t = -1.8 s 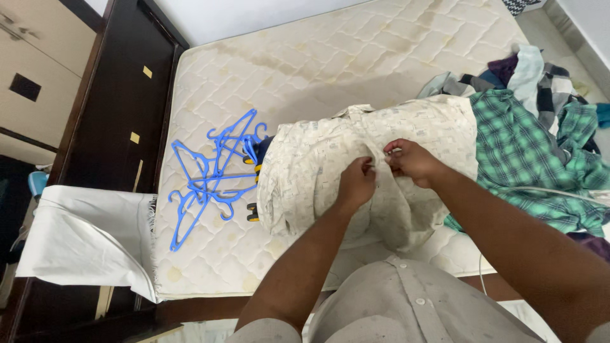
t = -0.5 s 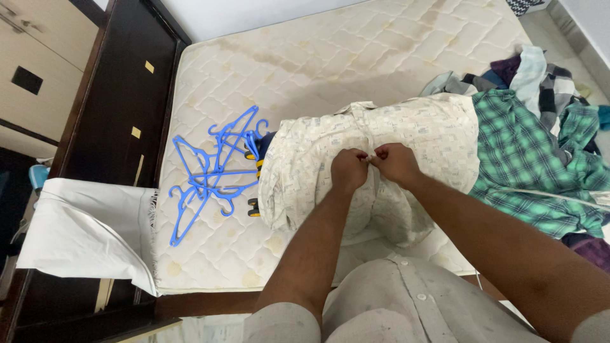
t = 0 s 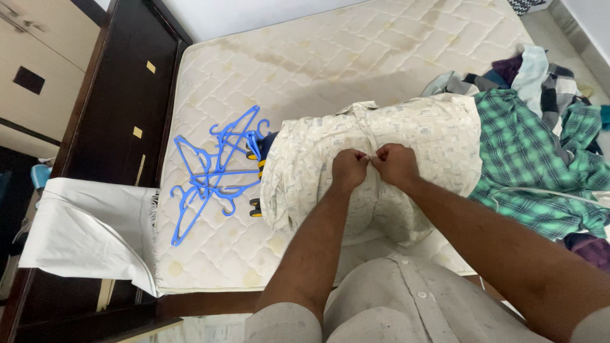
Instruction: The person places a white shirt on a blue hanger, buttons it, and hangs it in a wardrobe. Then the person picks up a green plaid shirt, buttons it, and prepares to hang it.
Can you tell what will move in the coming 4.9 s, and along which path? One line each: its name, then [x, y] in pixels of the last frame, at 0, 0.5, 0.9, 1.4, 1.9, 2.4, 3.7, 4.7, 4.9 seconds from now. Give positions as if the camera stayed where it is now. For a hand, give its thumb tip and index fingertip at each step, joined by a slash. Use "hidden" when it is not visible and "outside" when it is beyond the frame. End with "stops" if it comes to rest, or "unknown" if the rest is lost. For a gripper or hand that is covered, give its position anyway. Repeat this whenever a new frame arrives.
left hand: [368, 157]/[366, 160] [368, 158]/[367, 162] [367, 158]/[363, 160] [365, 157]/[363, 166] [366, 158]/[364, 163] [360, 163]/[361, 161] [259, 153]/[259, 155] [307, 154]/[304, 144] [355, 168]/[355, 164]
right hand: [373, 160]/[379, 157] [376, 156]/[374, 158] [374, 160]/[371, 159] [370, 164]/[373, 163] [370, 164]/[372, 162] [373, 164]/[376, 159] [469, 122]/[468, 131] [420, 132]/[427, 128] [375, 173]/[386, 164]

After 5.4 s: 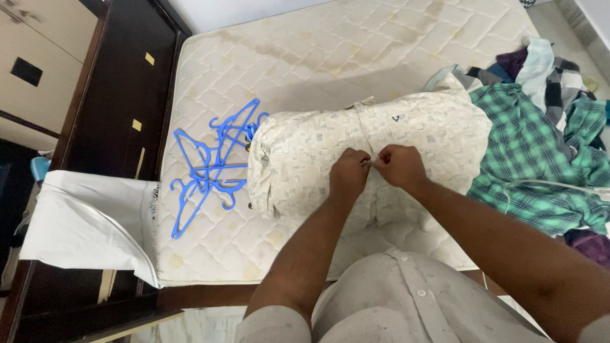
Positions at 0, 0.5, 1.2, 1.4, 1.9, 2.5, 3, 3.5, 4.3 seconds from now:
left hand: [368, 165]/[367, 159] [371, 158]/[370, 152] [368, 154]/[358, 148] [368, 154]/[359, 146] [374, 155]/[359, 145] [366, 157]/[356, 145] [366, 156]/[358, 144] [310, 157]/[298, 143] [238, 139]/[242, 142]
right hand: [376, 161]/[381, 158] [379, 152]/[375, 154] [379, 159]/[374, 156] [378, 161]/[374, 156] [372, 160]/[378, 156] [372, 167]/[376, 158] [376, 160]/[373, 157] [428, 135]/[433, 130] [482, 90]/[480, 100]

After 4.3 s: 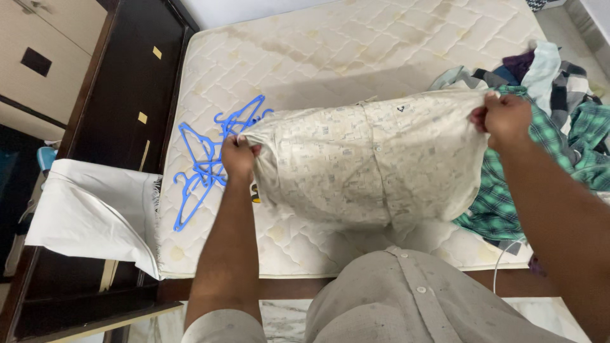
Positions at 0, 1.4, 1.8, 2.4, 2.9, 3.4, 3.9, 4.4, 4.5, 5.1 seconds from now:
left hand: [242, 135]/[246, 138] [380, 169]/[378, 160] [379, 163]/[376, 158] [380, 159]/[378, 154] [380, 159]/[376, 153] [375, 157]/[365, 145] [377, 156]/[364, 144] [372, 159]/[363, 144] [372, 158]/[362, 144] [322, 156]/[307, 146]
right hand: [488, 93]/[485, 103] [386, 171]/[393, 163] [388, 159]/[392, 155] [388, 155]/[383, 157] [387, 154]/[383, 156] [385, 155]/[381, 155] [377, 164]/[382, 158] [379, 165]/[380, 158] [380, 163]/[379, 158] [441, 126]/[451, 121]

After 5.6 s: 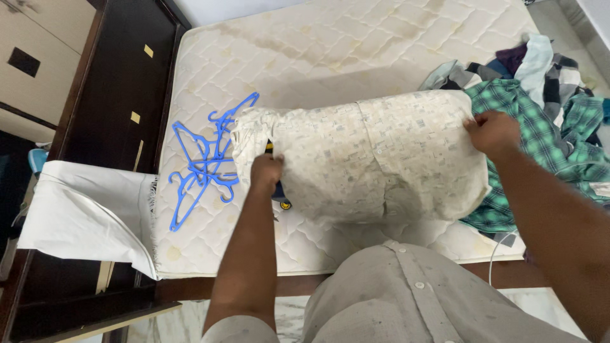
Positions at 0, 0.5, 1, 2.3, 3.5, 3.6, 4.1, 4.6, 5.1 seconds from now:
left hand: [284, 154]/[280, 163] [255, 115]/[255, 116] [292, 144]/[269, 128] [367, 155]/[365, 147] [368, 153]/[353, 139] [368, 153]/[352, 137] [365, 156]/[351, 138] [362, 155]/[354, 141] [360, 157]/[354, 142]
right hand: [461, 122]/[474, 124] [468, 83]/[473, 83] [427, 118]/[438, 105] [374, 149]/[371, 152] [367, 161]/[372, 156] [367, 161]/[371, 157] [371, 160]/[370, 156] [365, 162]/[375, 157] [369, 159]/[372, 156]

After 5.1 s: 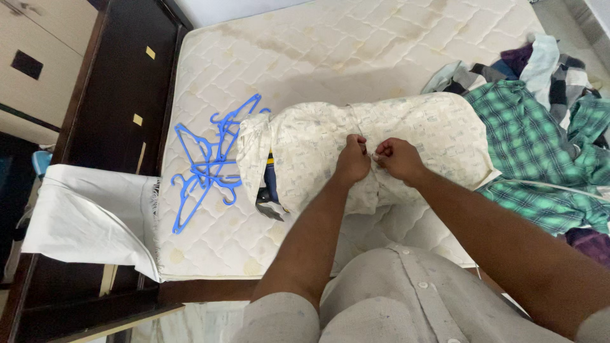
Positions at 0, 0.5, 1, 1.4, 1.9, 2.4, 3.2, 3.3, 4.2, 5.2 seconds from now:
left hand: [366, 156]/[360, 141] [314, 158]/[305, 148] [281, 161]/[275, 163] [269, 132]/[266, 134] [324, 149]/[306, 132] [374, 164]/[373, 154] [378, 160]/[378, 153] [378, 159]/[378, 153] [375, 156]/[367, 145] [373, 157]/[361, 142]
right hand: [376, 158]/[378, 155] [420, 142]/[422, 136] [484, 131]/[488, 141] [477, 105]/[477, 106] [397, 146]/[405, 139] [387, 157]/[390, 152] [382, 156]/[383, 153] [383, 156]/[384, 154] [382, 157]/[383, 152] [378, 164]/[380, 157]

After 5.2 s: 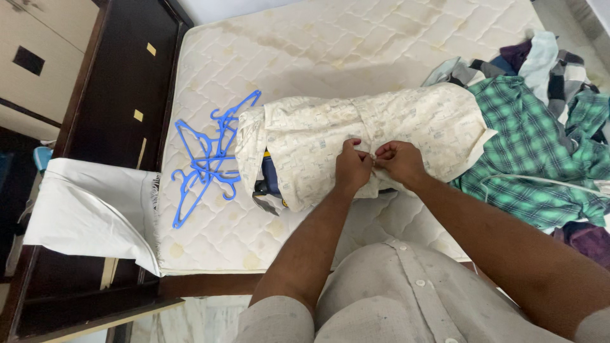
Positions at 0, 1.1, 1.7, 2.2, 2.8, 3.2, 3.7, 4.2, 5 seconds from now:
white patterned shirt: [367, 143] [367, 144] [368, 145] [373, 142] [375, 149] [374, 152] [377, 154] [372, 154] [367, 162]
left hand: [370, 156]/[359, 141] [342, 154]/[332, 146] [282, 135]/[270, 138] [272, 114]/[276, 109] [276, 149]/[282, 160] [292, 146]/[274, 152] [275, 131]/[269, 134] [253, 128]/[255, 132] [287, 147]/[279, 146]
right hand: [376, 163]/[378, 156] [406, 137]/[406, 137] [461, 115]/[475, 117] [492, 72]/[469, 69] [479, 131]/[473, 151] [467, 99]/[479, 110] [470, 92]/[470, 98] [512, 87]/[508, 92] [447, 111]/[463, 102]

